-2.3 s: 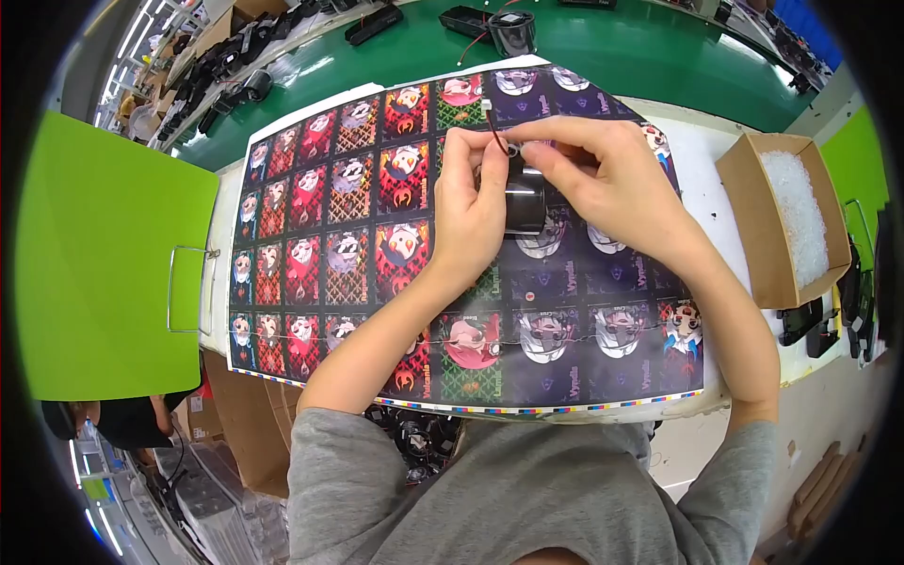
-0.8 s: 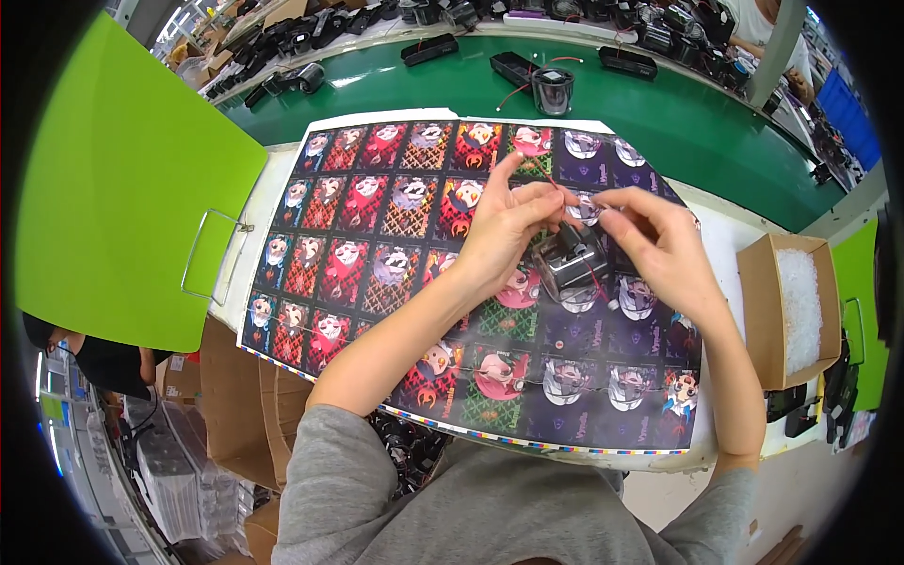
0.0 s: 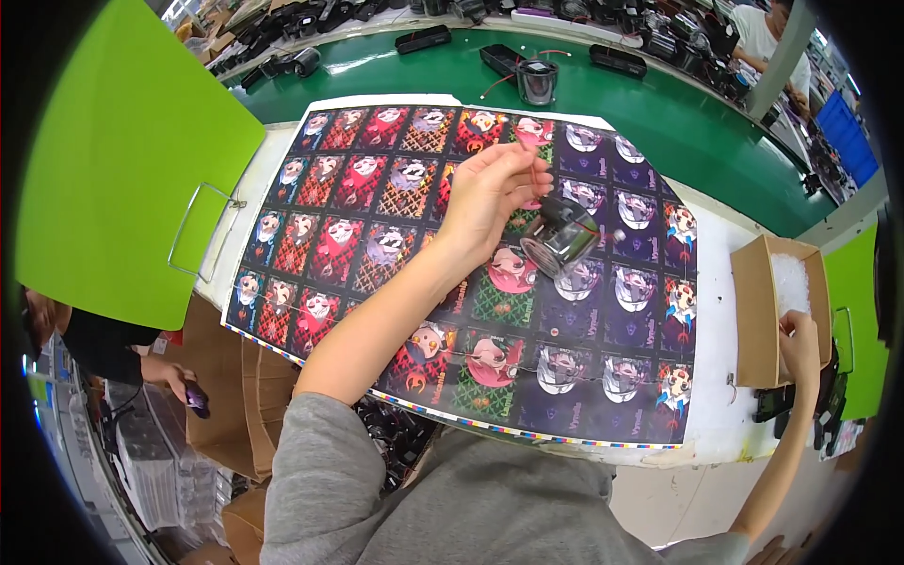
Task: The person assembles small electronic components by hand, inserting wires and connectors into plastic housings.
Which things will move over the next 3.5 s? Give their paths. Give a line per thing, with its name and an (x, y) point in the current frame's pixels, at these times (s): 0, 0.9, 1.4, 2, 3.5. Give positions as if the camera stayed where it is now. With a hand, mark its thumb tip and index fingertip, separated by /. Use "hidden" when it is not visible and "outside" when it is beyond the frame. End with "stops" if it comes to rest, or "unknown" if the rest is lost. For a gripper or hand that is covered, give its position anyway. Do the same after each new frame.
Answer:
black and clear cylindrical housing with wires: (561, 236) (564, 239) (567, 241) (566, 242) (572, 252)
left hand: (526, 150)/(534, 149) (535, 165)/(541, 160) (542, 169)/(548, 164) (542, 175)/(549, 165) (547, 205)/(540, 203)
right hand: (778, 327)/(784, 331) (774, 325)/(785, 329) (777, 325)/(784, 327) (745, 264)/(752, 269) (574, 190)/(565, 181)

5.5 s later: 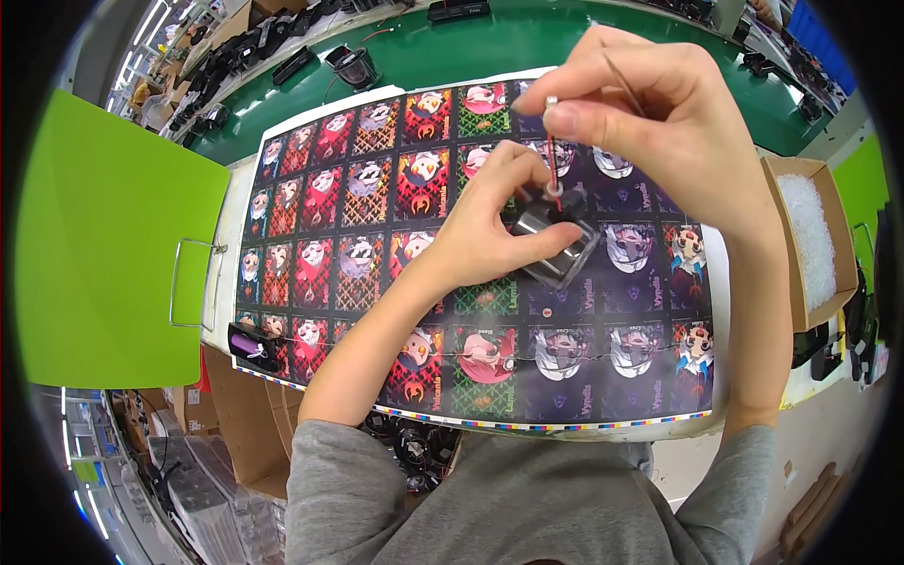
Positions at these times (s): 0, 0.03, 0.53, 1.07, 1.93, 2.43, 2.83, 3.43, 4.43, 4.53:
black and clear cylindrical housing with wires: (554, 242) (552, 242) (534, 204) (525, 202) (516, 195) (522, 180) (532, 170) (540, 184) (528, 183) (524, 185)
thin metal pick tool: (623, 82) (620, 88) (613, 61) hidden hidden hidden hidden hidden hidden hidden
small translucent ring: (554, 189) (551, 198) (536, 152) hidden hidden hidden hidden hidden hidden hidden
left hand: (572, 234)/(551, 189) (573, 234)/(551, 192) (532, 170)/(528, 142) (505, 150)/(527, 139) (503, 146)/(509, 117) (507, 145)/(500, 111) (516, 135)/(513, 116) (527, 142)/(536, 127) (507, 140)/(513, 118) (501, 135)/(497, 98)
right hand: (553, 120)/(534, 104) (553, 121)/(534, 104) (567, 63)/(551, 33) (566, 150)/(521, 133) (552, 159)/(535, 143) (543, 148)/(512, 122) (559, 146)/(511, 114) (572, 104)/(541, 94) (552, 140)/(533, 132) (551, 141)/(530, 131)

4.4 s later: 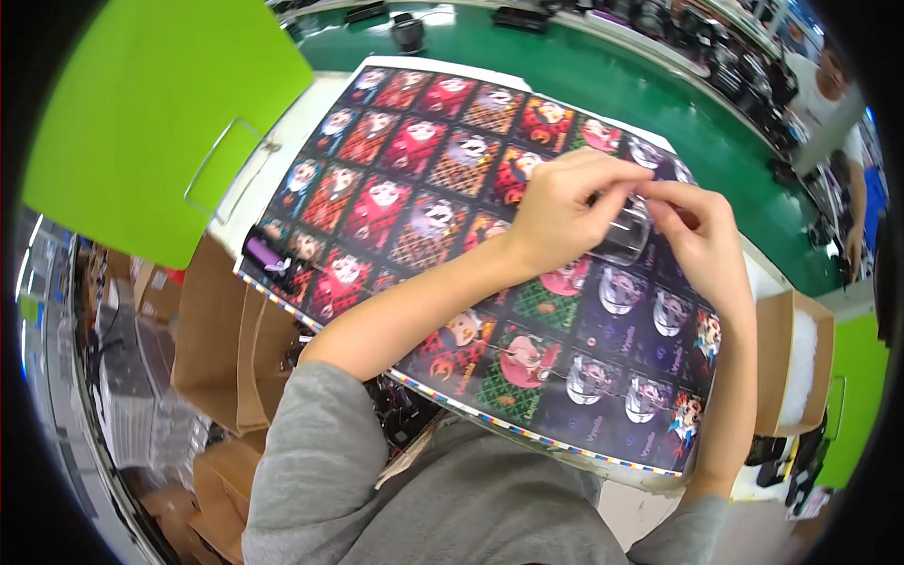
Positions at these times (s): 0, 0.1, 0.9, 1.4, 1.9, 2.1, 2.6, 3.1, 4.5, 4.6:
black and clear cylindrical housing with wires: (623, 227) (623, 228) (619, 221) (623, 219) (629, 248) (625, 224) (623, 226) (624, 225) (612, 226) (611, 226)
thin metal pick tool: hidden hidden hidden hidden hidden (681, 176) (655, 179) (665, 175) hidden hidden
left hand: (627, 185)/(641, 171) (627, 179)/(641, 149) (631, 213)/(608, 191) (629, 207)/(622, 200) (633, 209)/(630, 208) (616, 158)/(623, 168) (629, 168)/(634, 154) (631, 216)/(613, 160) (620, 191)/(623, 175) (622, 189)/(626, 173)
right hand: (656, 202)/(642, 187) (657, 203)/(643, 186) (656, 201)/(640, 183) (661, 195)/(651, 169) (666, 197)/(658, 178) (672, 193)/(667, 164) (639, 192)/(643, 183) (644, 179)/(641, 182) (654, 207)/(639, 187) (652, 207)/(637, 189)

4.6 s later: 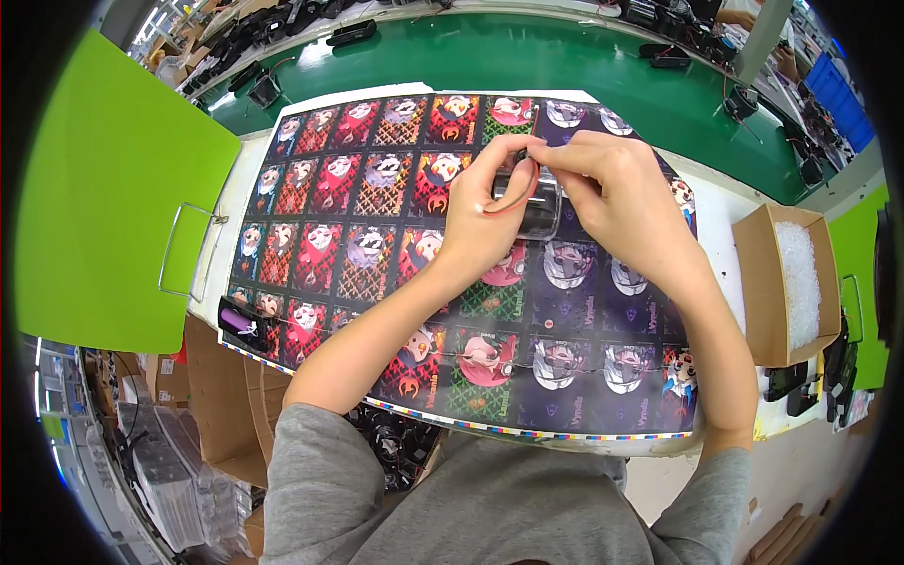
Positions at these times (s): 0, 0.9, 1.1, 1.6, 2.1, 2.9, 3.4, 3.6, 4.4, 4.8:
black and clear cylindrical housing with wires: (534, 202) (523, 192) (521, 195) (522, 197) (528, 202) (524, 193) (524, 190) (515, 179) (525, 189) (520, 189)
thin metal pick tool: hidden hidden hidden hidden (547, 144) hidden hidden hidden (530, 153) (528, 153)
left hand: (536, 160)/(537, 143) (515, 150)/(525, 123) (517, 150)/(525, 122) (516, 155)/(527, 134) (520, 150)/(531, 133) (516, 149)/(522, 127) (516, 151)/(522, 122) (511, 151)/(510, 114) (518, 159)/(526, 129) (517, 163)/(517, 132)
right hand: (567, 170)/(548, 156) (550, 168)/(535, 140) (550, 177)/(534, 140) (556, 172)/(545, 139) (566, 145)/(553, 131) (552, 177)/(543, 149) (555, 167)/(547, 149) (555, 155)/(537, 140) (543, 157)/(531, 149) (551, 159)/(532, 149)

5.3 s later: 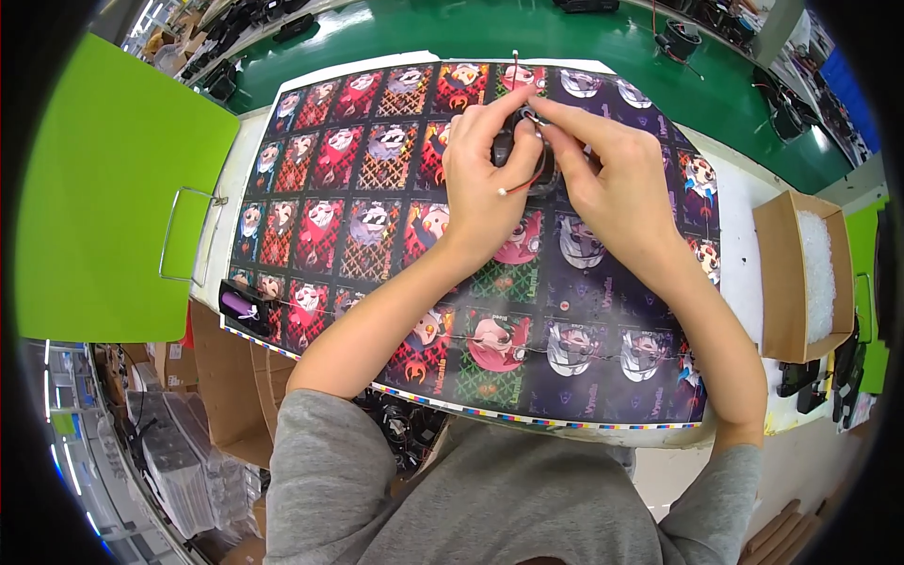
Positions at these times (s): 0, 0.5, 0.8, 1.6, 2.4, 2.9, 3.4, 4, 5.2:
black and clear cylindrical housing with wires: (528, 155) (539, 153) (530, 153) (530, 160) (438, 62) (404, 32) stops
black case with purple battery: (244, 307) (244, 307) (244, 307) (244, 307) (244, 307) (244, 307) (244, 307) hidden (272, 257)
thin metal pick tool: (540, 121) (539, 119) (539, 117) (547, 110) (552, 156) hidden hidden hidden hidden
left hand: (528, 128)/(526, 92) (538, 129)/(534, 95) (533, 127)/(526, 90) (532, 118)/(530, 84) (437, 34)/outside (215, 221)/(209, 194) (220, 208)/(224, 194) (252, 266)/(251, 246) (234, 215)/(331, 205)
right hand: (555, 131)/(540, 103) (573, 129)/(558, 96) (561, 123)/(545, 102) (565, 110)/(543, 90) (572, 157)/(556, 130) (569, 141)/(563, 130) (511, 144)/(501, 133) (363, 236)/(320, 189) (401, 137)/(401, 149)

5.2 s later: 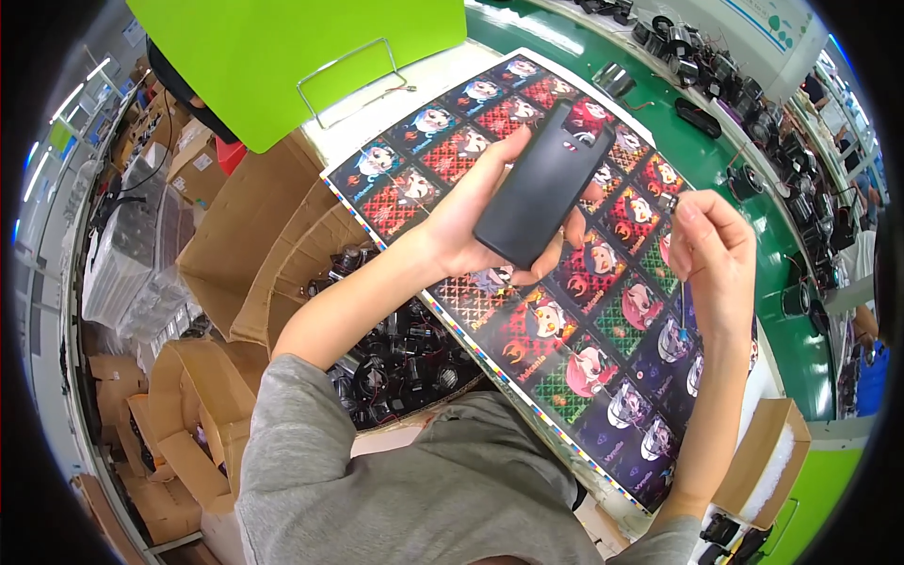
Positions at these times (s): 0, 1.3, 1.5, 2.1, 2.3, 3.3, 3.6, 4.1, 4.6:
black case with purple battery: (545, 184) (635, 222) (625, 205) (633, 220) (634, 222) (629, 226) (631, 226) (634, 230) (633, 236)
left hand: (507, 116)/(596, 192) (651, 267)/(629, 183) (625, 243)/(619, 167) (642, 265)/(629, 171) (644, 267)/(636, 177) (639, 272)/(636, 179) (634, 266)/(626, 171) (640, 270)/(628, 181) (631, 279)/(634, 185)
right hand: (681, 205)/(667, 207) (661, 219)/(657, 206) (625, 242)/(618, 228) (657, 212)/(681, 194) (656, 216)/(673, 196) (649, 227)/(671, 195) (646, 226)/(672, 193) (643, 224)/(668, 192) (646, 229)/(664, 182)

